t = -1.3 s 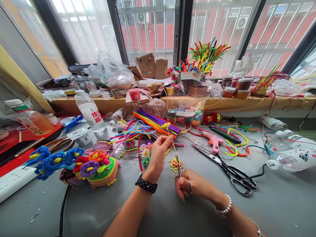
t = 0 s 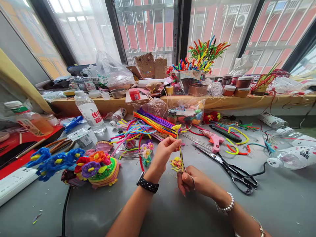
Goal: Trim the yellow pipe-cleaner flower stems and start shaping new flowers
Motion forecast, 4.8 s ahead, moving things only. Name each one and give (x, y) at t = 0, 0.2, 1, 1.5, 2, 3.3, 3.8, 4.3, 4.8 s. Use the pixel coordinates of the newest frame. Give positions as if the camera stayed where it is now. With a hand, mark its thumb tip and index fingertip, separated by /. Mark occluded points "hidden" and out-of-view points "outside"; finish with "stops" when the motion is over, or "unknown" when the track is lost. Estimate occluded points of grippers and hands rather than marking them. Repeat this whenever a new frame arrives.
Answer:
yellow pipe-cleaner flower: (177, 130) (175, 129) (176, 129) (174, 128) (174, 128) (176, 127) (191, 137) (178, 129) (177, 128)
small metal scissors: (184, 168) (183, 167) (182, 168) (182, 167) (182, 168) (189, 159) (190, 162) (187, 156) (180, 171)
left hand: (181, 141)/(179, 146) (180, 140)/(178, 145) (180, 141)/(179, 145) (179, 139)/(177, 144) (179, 139)/(178, 144) (178, 140)/(181, 143) (189, 151)/(190, 155) (180, 142)/(180, 145) (179, 141)/(180, 143)
right hand: (183, 174)/(184, 197) (181, 172)/(186, 196) (183, 176)/(181, 197) (182, 173)/(185, 197) (180, 174)/(186, 196) (184, 161)/(184, 185) (184, 162)/(180, 182) (185, 160)/(181, 177) (186, 186)/(175, 194)

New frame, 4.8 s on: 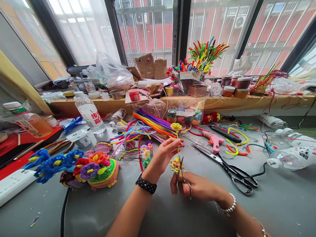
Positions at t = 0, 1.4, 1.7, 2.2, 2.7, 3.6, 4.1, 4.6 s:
yellow pipe-cleaner flower: (177, 129) (173, 126) (172, 126) (181, 130) (178, 130) (176, 128) (173, 128) (170, 126)
small metal scissors: (181, 172) (180, 169) (180, 166) (180, 169) (179, 167) (179, 170) (178, 168) (179, 167)
left hand: (179, 142)/(180, 144) (175, 139)/(177, 140) (174, 139)/(177, 140) (181, 144)/(183, 146) (180, 142)/(181, 143) (178, 141)/(179, 142) (177, 140)/(178, 141) (174, 139)/(176, 139)
right hand: (186, 187)/(175, 196) (177, 172)/(182, 193) (180, 172)/(181, 192) (182, 177)/(181, 193) (179, 176)/(182, 192) (182, 183)/(179, 198) (178, 178)/(183, 195) (177, 177)/(184, 194)

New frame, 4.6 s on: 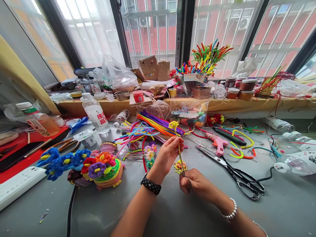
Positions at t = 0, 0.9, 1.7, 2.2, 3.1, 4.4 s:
yellow pipe-cleaner flower: (174, 127) (182, 130) (174, 126) (180, 130) (176, 135) (179, 137)
small metal scissors: (183, 169) (185, 170) (187, 166) (197, 159) (186, 168) (184, 171)
left hand: (179, 140)/(180, 140) (184, 143)/(184, 146) (177, 139)/(179, 137) (184, 143)/(184, 140) (178, 140)/(178, 141) (182, 141)/(181, 145)
right hand: (181, 178)/(188, 195) (188, 180)/(185, 199) (183, 174)/(189, 194) (185, 161)/(186, 170) (187, 176)/(180, 197) (183, 179)/(187, 205)

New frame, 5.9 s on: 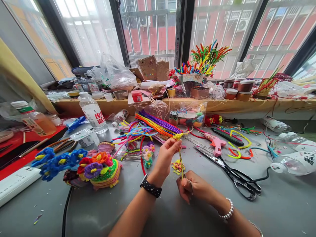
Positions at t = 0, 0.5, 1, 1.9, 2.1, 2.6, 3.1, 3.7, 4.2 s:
yellow pipe-cleaner flower: (178, 137) (177, 137) (182, 139) (170, 132) (172, 134) (175, 136) (181, 135) (193, 147) (184, 137)
small metal scissors: (183, 170) (184, 171) (182, 171) (201, 157) (202, 154) (199, 156) (200, 155) (191, 166) (194, 156)
left hand: (182, 142)/(178, 147) (181, 142)/(178, 147) (185, 144)/(182, 150) (172, 138)/(171, 137) (174, 140)/(173, 137) (178, 142)/(178, 141) (186, 147)/(187, 147) (192, 163)/(192, 165) (185, 151)/(188, 151)
right hand: (183, 181)/(188, 205) (183, 180)/(186, 206) (184, 180)/(182, 206) (191, 157)/(192, 170) (196, 155)/(196, 165) (185, 161)/(185, 170) (187, 158)/(184, 168) (186, 171)/(181, 189) (189, 161)/(185, 179)

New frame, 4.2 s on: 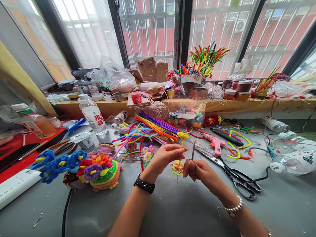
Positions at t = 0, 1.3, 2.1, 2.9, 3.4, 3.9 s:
yellow pipe-cleaner flower: (183, 138) (185, 141) (182, 138) (179, 137) (185, 142) (195, 138)
small metal scissors: (193, 156) (188, 164) (193, 158) (192, 160) (189, 159) (189, 159)
left hand: (184, 151)/(187, 151) (186, 157)/(183, 158) (183, 151)/(182, 152) (177, 144)/(176, 144) (187, 152)/(186, 152) (128, 157)/(135, 153)
right hand: (187, 161)/(184, 179) (183, 169)/(189, 185) (185, 161)/(191, 176) (197, 163)/(197, 164) (186, 160)/(186, 164) (190, 155)/(189, 159)

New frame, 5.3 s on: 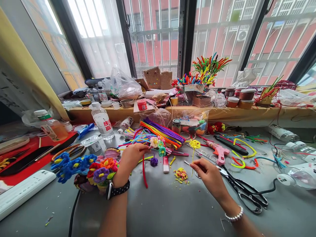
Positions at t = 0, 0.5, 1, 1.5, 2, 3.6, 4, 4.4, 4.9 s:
yellow pipe-cleaner flower: (195, 146) (194, 146) (193, 146) (193, 146) (201, 145) (228, 158) (227, 166) (232, 168) (235, 177)
bunch of multicolored pipe-cleaner flowers: (157, 147) (154, 134) (160, 154) (157, 155) (155, 134) (190, 162) (195, 166) (189, 155) (190, 159)
left hand: (148, 150)/(150, 149) (144, 140)/(146, 140) (149, 158)/(150, 159) (146, 163)/(148, 164) (156, 148)/(155, 148) (185, 160)/(186, 163) (185, 163)/(188, 169) (188, 163)/(190, 170) unknown
right hand: (193, 164)/(192, 169) (193, 164)/(192, 168) (192, 164)/(192, 169) (192, 165)/(191, 169) (194, 163)/(192, 164) (201, 161)/(197, 161) (198, 166)/(195, 166) (201, 162)/(197, 165) (202, 164)/(198, 164)

